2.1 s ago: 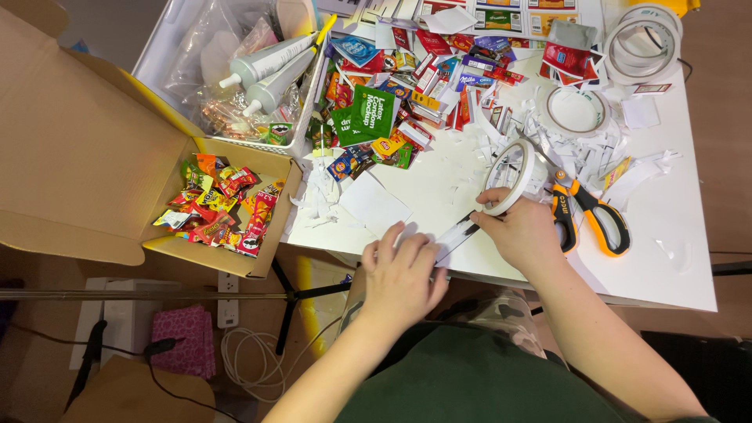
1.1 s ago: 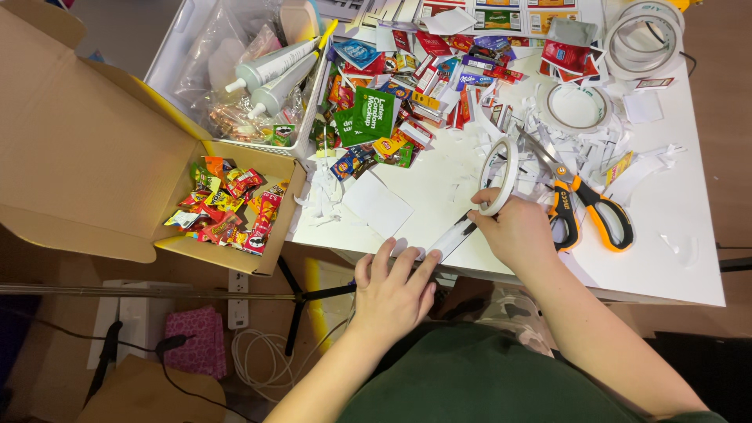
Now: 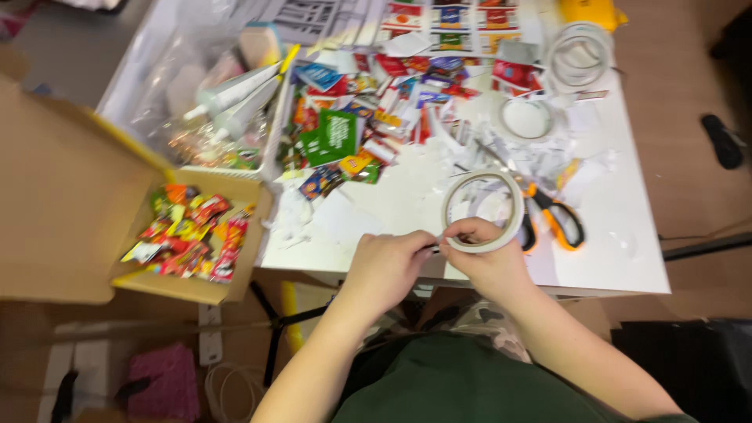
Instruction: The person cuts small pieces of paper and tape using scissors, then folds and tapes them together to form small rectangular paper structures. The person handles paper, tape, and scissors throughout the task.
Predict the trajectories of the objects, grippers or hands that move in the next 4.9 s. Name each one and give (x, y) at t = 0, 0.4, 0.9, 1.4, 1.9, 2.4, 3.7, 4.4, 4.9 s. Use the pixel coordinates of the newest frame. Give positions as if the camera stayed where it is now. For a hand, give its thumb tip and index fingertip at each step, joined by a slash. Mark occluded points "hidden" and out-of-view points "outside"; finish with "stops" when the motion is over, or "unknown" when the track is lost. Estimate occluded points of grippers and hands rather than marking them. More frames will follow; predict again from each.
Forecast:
thin white tape roll: (483, 211) (486, 213) (560, 196) (514, 203) (479, 250) (487, 228) (468, 203) (464, 218) (464, 217)
white paper strip with black edge: (432, 247) (431, 243) (414, 243) (441, 228) (407, 238) stops
left hand: (427, 252)/(435, 244) (433, 247)/(439, 252) (416, 225)/(424, 225) (439, 214)/(442, 207) (436, 294)/(436, 293) (407, 283)/(405, 277) (383, 250)/(381, 248) (377, 279)/(388, 266) (383, 279)/(394, 265)
right hand: (441, 250)/(446, 230) (442, 250)/(447, 236) (495, 229)/(514, 221) (467, 229)/(475, 215) (441, 290)/(442, 285) (439, 259)/(443, 252) (429, 224)/(435, 209) (418, 244)/(424, 227) (416, 243)/(422, 227)

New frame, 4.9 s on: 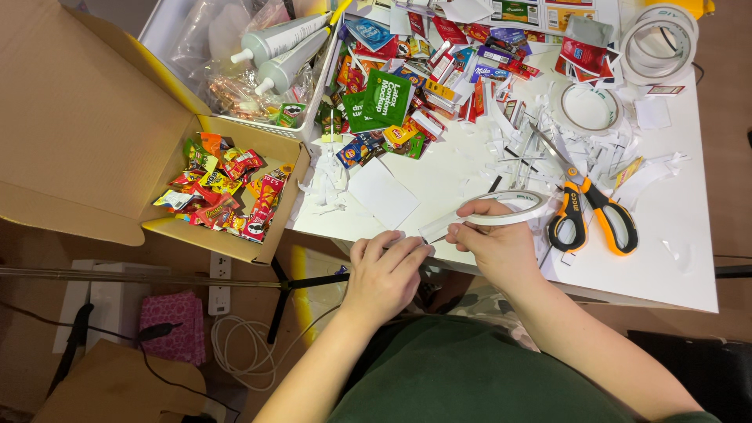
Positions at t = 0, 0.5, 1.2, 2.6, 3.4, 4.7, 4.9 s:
thin white tape roll: (505, 207) (513, 201) (537, 186) (526, 182) (539, 197) (572, 175) (514, 172)
white paper strip with black edge: (442, 224) (446, 225) (451, 222) (449, 226) (463, 227) (422, 269) (423, 271)
left hand: (414, 261)/(428, 248) (411, 256)/(429, 241) (408, 255)/(429, 242) (430, 264)/(430, 243) (469, 238)/(465, 233) (430, 224)/(429, 236) (423, 218)/(431, 230)
right hand: (450, 228)/(459, 212) (465, 221)/(468, 212) (488, 209)/(492, 197) (483, 210)/(484, 198) (479, 225)/(487, 205) (522, 209)/(517, 185) (509, 200)/(504, 190)

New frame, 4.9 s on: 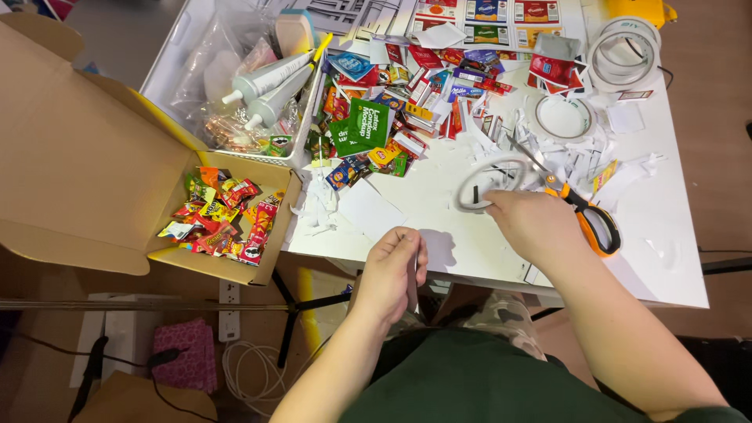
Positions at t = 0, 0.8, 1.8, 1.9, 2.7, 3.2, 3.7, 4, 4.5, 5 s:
thin white tape roll: (493, 182) (467, 183) stops
white paper strip with black edge: (414, 282) (449, 278) (444, 255) (442, 252) (458, 270) (447, 268) (452, 267) (454, 271) (455, 269) (440, 254)
left hand: (413, 232)/(421, 242) (460, 276)/(454, 253) (432, 264)/(435, 251) (431, 262)/(432, 251) (451, 273)/(463, 257) (459, 276)/(455, 256) (462, 275)/(462, 260) (465, 279)/(465, 264) (471, 281)/(466, 258) (440, 258)/(443, 247)
right hand: (494, 208)/(489, 199) (457, 266)/(457, 268) (564, 227)/(573, 199) (561, 225)/(574, 193) (484, 260)/(488, 261) (480, 273)/(472, 264) (473, 267)/(479, 271) (476, 266)/(480, 273) (472, 253)/(485, 271) (584, 229)/(584, 207)

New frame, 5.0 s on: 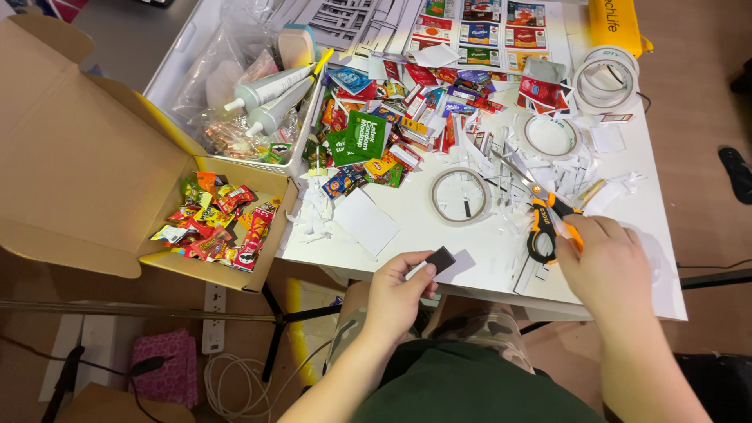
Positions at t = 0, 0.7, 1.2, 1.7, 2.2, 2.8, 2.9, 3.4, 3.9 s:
orange and black scissors: (545, 200) (548, 215) (492, 284) (480, 277) (489, 273) (520, 228) (509, 227) (494, 237) (464, 239)
white paper strip with black edge: (431, 264) (418, 251) (406, 230) (414, 233) (416, 232) (411, 217) (411, 214) (406, 200) (407, 197)
left hand: (431, 267)/(434, 256) (419, 252)/(412, 244) (406, 232)/(399, 224) (417, 234)/(412, 224) (428, 229)/(422, 221) (440, 208)/(434, 183) (451, 217)/(444, 193) (419, 200)/(418, 187) (579, 249)/(575, 240)
right hand: (570, 242)/(569, 221) (539, 258)/(555, 215) (524, 327)/(496, 283) (506, 317)/(485, 278) (507, 312)/(491, 273) (540, 274)/(530, 218) (536, 271)/(521, 218) (531, 253)/(509, 232) (519, 252)/(520, 257)

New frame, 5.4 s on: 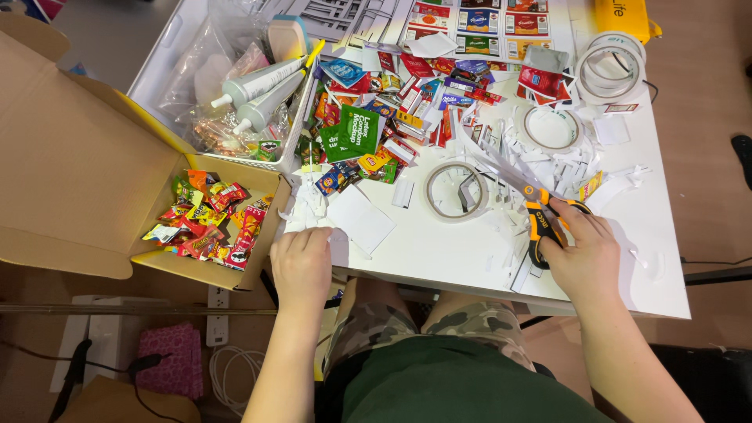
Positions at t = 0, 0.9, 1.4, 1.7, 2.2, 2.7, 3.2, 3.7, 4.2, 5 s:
crumpled white tape scrap: hidden hidden (323, 222) (324, 224) (344, 228) (415, 237) (432, 239) (457, 237) (450, 243) hidden
left hand: (320, 242)/(328, 231) (317, 251)/(325, 233) (318, 233)/(317, 214) (329, 232)/(324, 219) (363, 231)/(354, 219) (442, 237)/(428, 227) (446, 246)/(440, 230) (430, 244)/(452, 231) (433, 250)/(456, 240) (421, 261)/(433, 248)
right hand: (552, 242)/(552, 203) (553, 242)/(555, 201) (553, 241)/(555, 202) (553, 240)/(555, 202) (552, 229)/(550, 209) (441, 252)/(445, 243) (459, 246)/(454, 248) (469, 236)/(475, 231) (460, 248)/(453, 244) (508, 249)/(511, 249)

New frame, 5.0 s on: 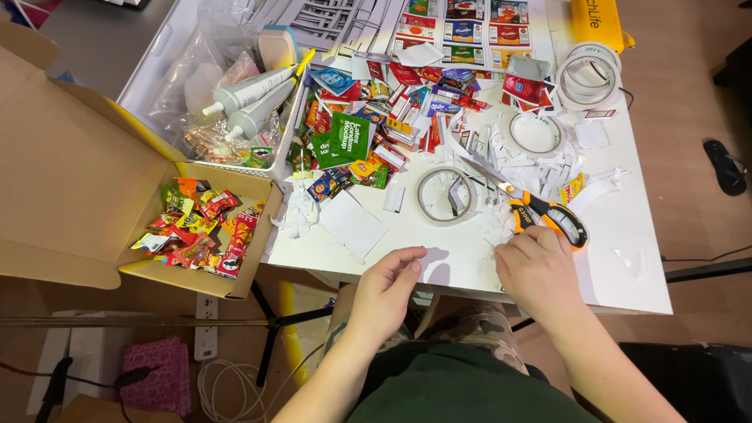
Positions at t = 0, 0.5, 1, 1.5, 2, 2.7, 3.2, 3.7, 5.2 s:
small folded white paper piece: (459, 194) (459, 194) (459, 194) (442, 203) (450, 237) (460, 246) (458, 257) (465, 260) (450, 265)
left hand: (414, 264)/(425, 251) (414, 264)/(422, 250) (420, 262)/(425, 248) (416, 245)/(419, 229) (436, 248)/(431, 226) (443, 251)/(443, 230) (452, 249)/(455, 248) (450, 251)/(448, 255) (455, 272)/(455, 260)
right hand: (497, 250)/(501, 250) (511, 235)/(508, 234) (451, 210)/(455, 210) (445, 217)/(444, 218) (466, 242)/(470, 228) (470, 230)/(459, 228) (466, 241)/(463, 235) (474, 242)/(469, 238) (463, 254)/(464, 265)

